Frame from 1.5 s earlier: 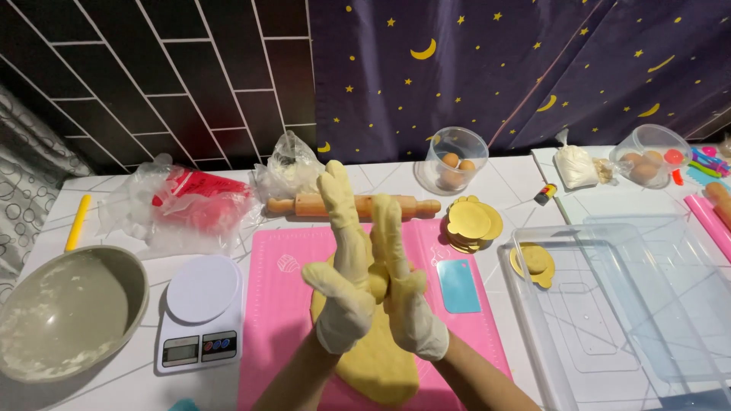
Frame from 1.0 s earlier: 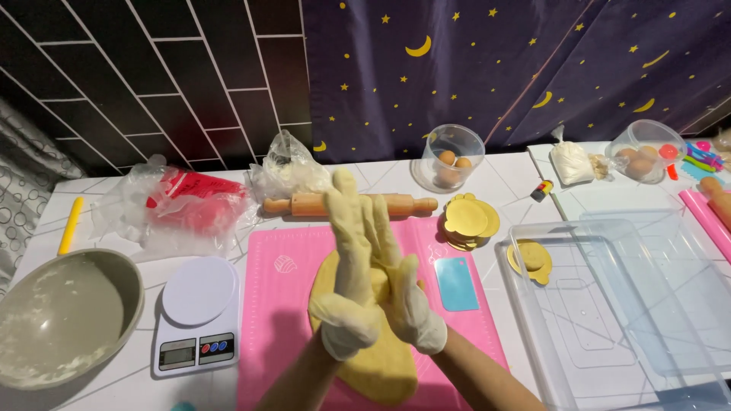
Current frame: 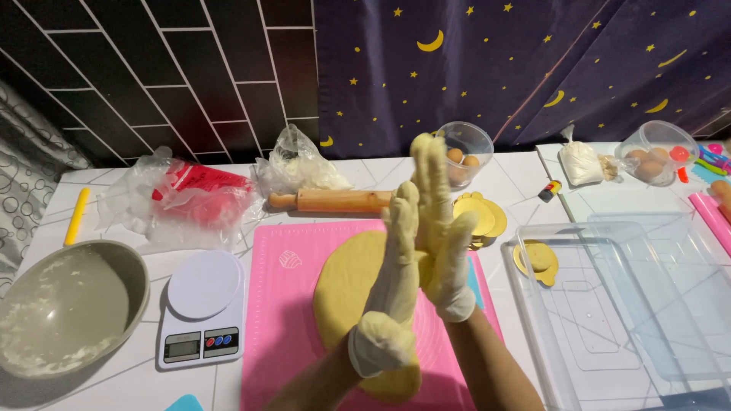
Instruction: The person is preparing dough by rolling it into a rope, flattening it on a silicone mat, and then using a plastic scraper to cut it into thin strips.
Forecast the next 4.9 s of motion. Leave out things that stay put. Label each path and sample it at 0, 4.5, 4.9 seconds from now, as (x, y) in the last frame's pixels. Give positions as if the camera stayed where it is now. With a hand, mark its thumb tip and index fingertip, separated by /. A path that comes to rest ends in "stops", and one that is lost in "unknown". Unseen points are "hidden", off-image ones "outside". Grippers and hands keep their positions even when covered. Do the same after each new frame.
small yellow dough ball: (424, 268) (409, 247) (382, 259)
left hand: (370, 319)/(398, 204) (393, 239)/(376, 180) (368, 225)/(369, 195)
right hand: (468, 228)/(434, 153) (456, 205)/(424, 134) (434, 269)/(401, 192)

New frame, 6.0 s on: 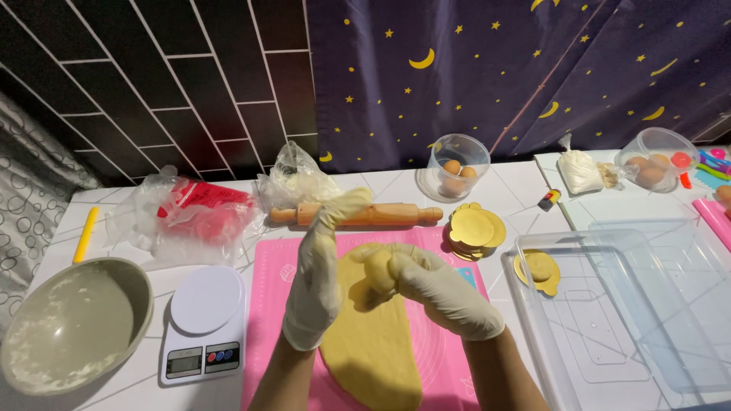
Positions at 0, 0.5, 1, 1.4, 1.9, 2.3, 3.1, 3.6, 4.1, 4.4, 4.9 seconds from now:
small yellow dough ball: (382, 272) (395, 258) (421, 245) (380, 235) (387, 236) (396, 245) (421, 239) (416, 242) (416, 243) (419, 249) (423, 248)
round gold cake board with tab: (472, 226) (472, 226) (472, 226) (472, 226) (475, 222) (459, 218) (420, 235) (416, 235) (420, 238) (425, 243) (428, 244)
left hand: (328, 245)/(371, 201) (422, 277)/(406, 227) (434, 284)/(412, 216) (392, 253)/(381, 226) (407, 254)/(383, 210) (416, 260)/(400, 223) (423, 257)/(385, 191) (418, 239)/(404, 213) (431, 251)/(414, 225) (430, 266)/(413, 236) (430, 259)/(415, 230)
right hand: (391, 270)/(363, 270) (420, 263)/(413, 273) (417, 244)/(401, 252) (455, 213)/(440, 210) (452, 246)/(493, 220) (462, 205)/(465, 214) (423, 224)/(415, 216) (420, 226)/(414, 213) (424, 223)/(419, 219) stops

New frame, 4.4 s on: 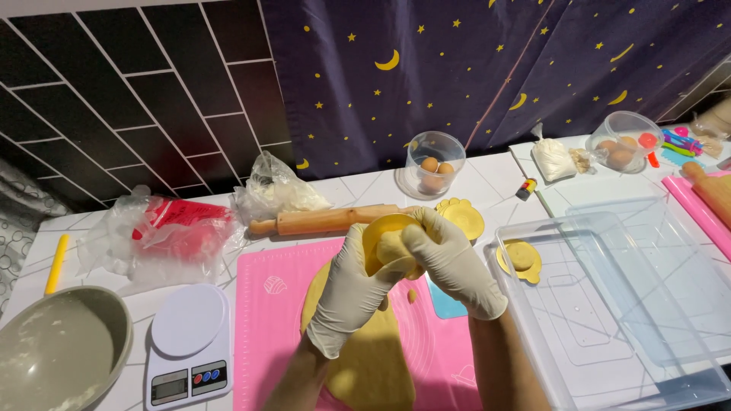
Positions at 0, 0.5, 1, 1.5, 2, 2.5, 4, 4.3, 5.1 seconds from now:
round gold cake board with tab: (392, 244) (396, 244) (386, 243) (386, 244) (387, 241) (389, 245) (378, 245) (376, 250) (391, 247)
left hand: (404, 265)/(386, 237) (403, 259)/(388, 231) (392, 248)/(383, 224) (389, 241)/(386, 223) (407, 262)/(387, 233) (403, 259)/(389, 234) (387, 242)/(381, 224) (378, 235)/(381, 231) (406, 264)/(390, 234)
right hand: (397, 226)/(394, 223) (396, 223)/(391, 220) (393, 226)/(390, 222) (392, 225)/(388, 220) (395, 226)/(394, 210) (391, 227)/(389, 220) (396, 231)/(388, 217) (389, 234)/(381, 225) (395, 239)/(380, 237)

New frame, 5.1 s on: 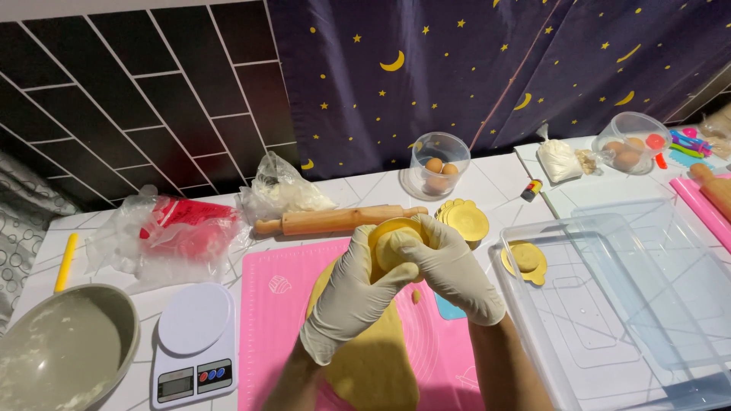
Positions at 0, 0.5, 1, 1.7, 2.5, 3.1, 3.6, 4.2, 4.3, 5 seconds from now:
small yellow dough ball: (397, 249) (394, 247) (385, 244) (389, 270) (377, 230) (381, 239) (388, 242) (390, 246) (385, 242) (394, 239)
round gold cake board with tab: (397, 247) (393, 246) (383, 245) (389, 274) (376, 231) (379, 239) (388, 239) (386, 243) (382, 238) (392, 239)
left hand: (411, 264)/(395, 234) (398, 246)/(394, 225) (372, 232)/(376, 215) (367, 229)/(383, 243) (339, 216)/(371, 200) (382, 220)/(369, 195) (417, 249)/(389, 214) (394, 235)/(385, 213) (387, 233)/(379, 212) (401, 236)/(377, 212)
right hand: (400, 240)/(385, 237) (410, 223)/(399, 231) (415, 229)/(380, 210) (414, 227)/(376, 217) (380, 257)/(384, 191) (382, 267)/(385, 194) (401, 220)/(395, 201) (402, 211)/(392, 205) (401, 215)/(389, 209) (396, 223)/(395, 214)

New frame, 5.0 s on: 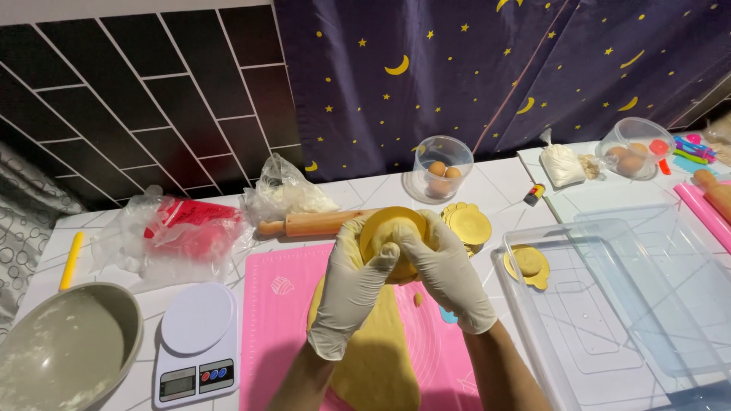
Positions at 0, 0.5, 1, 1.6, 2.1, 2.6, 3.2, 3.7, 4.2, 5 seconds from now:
left hand: (403, 239)/(380, 214) (399, 236)/(376, 219) (387, 231)/(375, 213) (395, 238)/(375, 213) (394, 240)/(383, 221) (390, 234)/(375, 209) (364, 243)/(384, 220) (372, 240)/(389, 210) (369, 239)/(378, 205) (399, 255)/(384, 208)
right hand: (399, 225)/(397, 216) (413, 219)/(400, 204) (401, 228)/(399, 205) (403, 227)/(401, 204) (402, 233)/(398, 216) (423, 217)/(407, 187) (388, 279)/(387, 213) (392, 276)/(397, 203) (423, 262)/(398, 192) (446, 227)/(420, 188)

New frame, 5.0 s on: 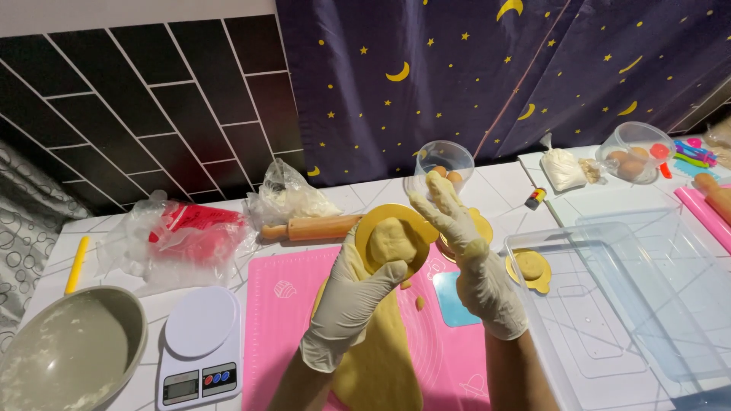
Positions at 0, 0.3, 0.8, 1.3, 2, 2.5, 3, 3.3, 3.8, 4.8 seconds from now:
small yellow dough ball: (392, 241) (401, 255) (390, 248) (370, 243) (387, 251) (389, 253) (397, 259) (404, 256) (406, 256) (389, 241)
round gold cake board with tab: (392, 240) (401, 255) (386, 247) (366, 241) (382, 247) (388, 249) (395, 255) (404, 252) (405, 253) (389, 237)
left hand: (401, 258)/(387, 212) (412, 270)/(405, 221) (379, 240)/(383, 217) (372, 240)/(358, 216) (374, 242)/(368, 219) (382, 241)/(382, 229) (415, 270)/(396, 235) (425, 271)/(402, 236) (408, 259)/(405, 256) (394, 253)/(385, 217)
right hand: (448, 231)/(422, 192) (473, 265)/(409, 212) (451, 266)/(401, 216) (403, 273)/(377, 216) (390, 258)/(402, 199) (394, 246)/(377, 234) (404, 242)/(393, 240) (408, 247)/(395, 240) (410, 238)/(405, 239) (406, 240)/(391, 211)

